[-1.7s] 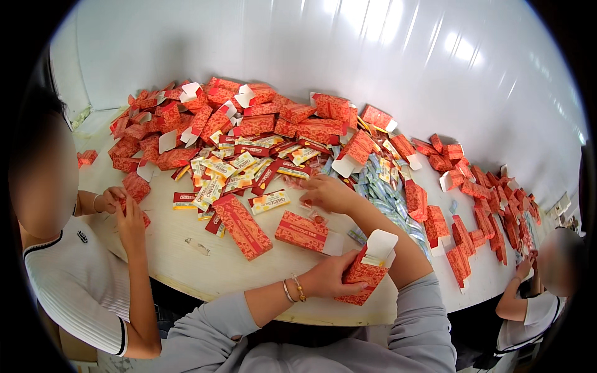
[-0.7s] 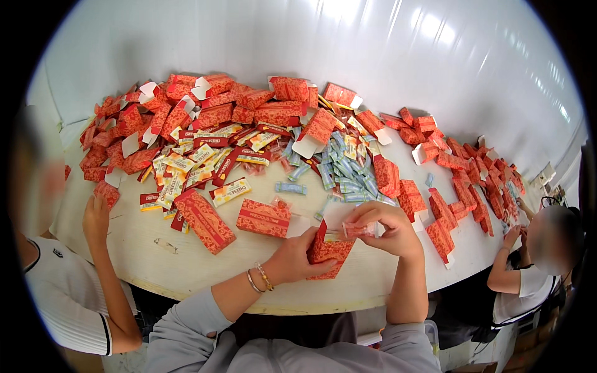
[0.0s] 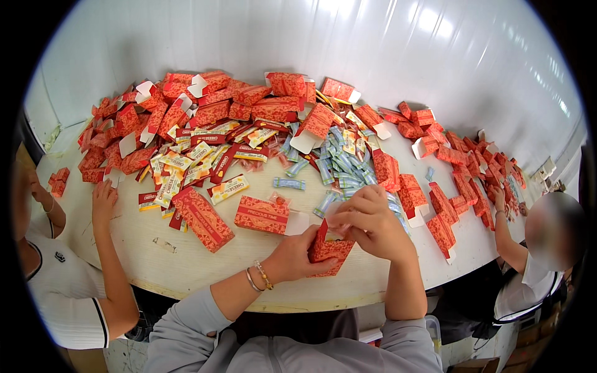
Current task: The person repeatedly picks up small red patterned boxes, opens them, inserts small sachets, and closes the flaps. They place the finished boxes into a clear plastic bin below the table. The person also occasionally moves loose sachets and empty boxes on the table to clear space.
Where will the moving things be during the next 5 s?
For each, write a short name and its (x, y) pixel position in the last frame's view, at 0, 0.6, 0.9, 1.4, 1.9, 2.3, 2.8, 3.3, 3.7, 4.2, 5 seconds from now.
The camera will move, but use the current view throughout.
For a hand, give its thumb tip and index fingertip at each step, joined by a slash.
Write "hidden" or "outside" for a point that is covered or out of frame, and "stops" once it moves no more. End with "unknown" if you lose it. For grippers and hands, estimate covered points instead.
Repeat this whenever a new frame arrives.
bunch of light blue sachets: hidden (352, 201) (352, 201) (361, 202) (358, 213) (383, 222) (336, 243) (333, 247) (342, 249) hidden hidden
left hand: (335, 264)/(324, 233) (334, 266)/(326, 231) (334, 266)/(326, 230) (332, 260)/(324, 224) (332, 261)/(324, 226) (333, 262)/(324, 229) (339, 268)/(327, 240) (338, 267)/(322, 242) (331, 260)/(324, 229) (328, 254)/(326, 236) (326, 252)/(314, 234)
right hand: (349, 230)/(335, 226) (394, 202)/(394, 189) (357, 206)/(359, 190) (373, 205)/(376, 196) (355, 222)/(361, 209) (376, 233)/(374, 211) (342, 252)/(331, 234) (350, 247)/(342, 242) (349, 249)/(360, 228) (336, 255)/(338, 237) (336, 252)/(343, 247)

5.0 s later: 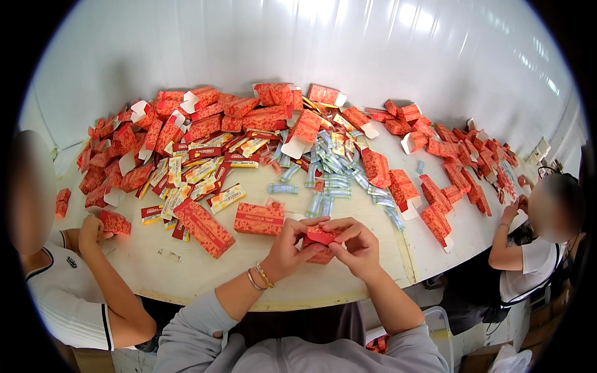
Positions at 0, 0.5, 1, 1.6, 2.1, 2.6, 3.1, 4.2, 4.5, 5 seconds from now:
red patterned box: (319, 244) (320, 248) (321, 251) (321, 248) (395, 351) hidden hidden hidden hidden hidden
red patterned box: (259, 219) (259, 219) (259, 219) (259, 219) (259, 219) (259, 219) (257, 218) (326, 271) (319, 276) (318, 276)
left hand: (321, 248)/(308, 232) (323, 251)/(313, 232) (318, 244)/(319, 231) (319, 252)/(317, 237) (317, 245)/(318, 237) (323, 252)/(315, 251) (325, 266)/(313, 264) (320, 296)/(338, 275) (307, 302)/(339, 282) (307, 303)/(340, 286)
right hand: (330, 247)/(336, 241) (326, 252)/(329, 246) (328, 249)/(331, 242) (322, 263)/(329, 248) (395, 348)/(393, 344) (396, 325)/(392, 321) (275, 233)/(272, 205) (272, 162)/(255, 150) (256, 145)/(248, 136) (251, 154)/(256, 143)

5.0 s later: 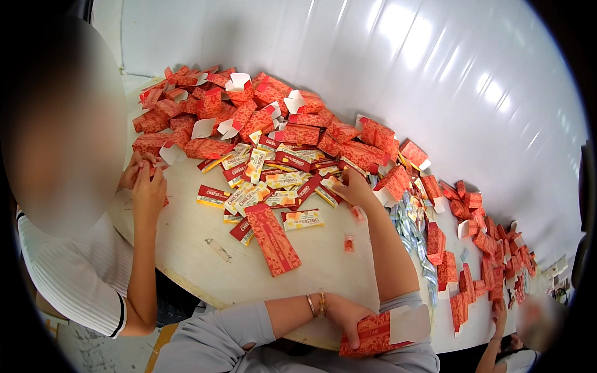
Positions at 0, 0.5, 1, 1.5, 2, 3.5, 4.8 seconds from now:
red patterned box: (375, 334) (375, 333) (390, 269) (388, 279) (393, 303) (393, 298) (377, 261)
yellow and white cheese snack packets: (333, 183) (324, 185) (449, 213) (415, 251) hidden hidden hidden
red candies in clear wrappers: (349, 243) (349, 243) (349, 243) (349, 243) (349, 243) (361, 245) hidden
left hand: (350, 353)/(380, 346) (350, 351)/(379, 342) (384, 294)/(380, 270) (385, 297)/(380, 274) (381, 325)/(387, 302) (382, 319)/(386, 294) (376, 280)/(369, 256)
right hand: (337, 184)/(344, 174) (318, 194)/(330, 188) (453, 209)/(452, 198) (410, 251)/(424, 237) (364, 227)/(363, 213) (358, 249)/(358, 236) (383, 263)/(399, 248)

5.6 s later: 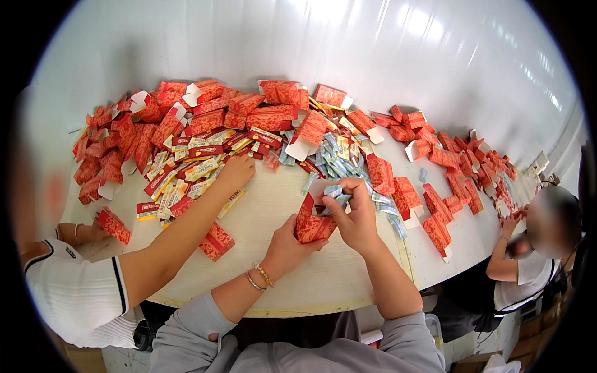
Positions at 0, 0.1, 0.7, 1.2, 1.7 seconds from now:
bunch of light blue sachets: (335, 196) (335, 195) (322, 204) hidden hidden
right hand: (323, 200)/(334, 186) (323, 202)/(333, 188) (322, 208)/(327, 198) (350, 195)/(348, 168) (334, 220)/(327, 203)

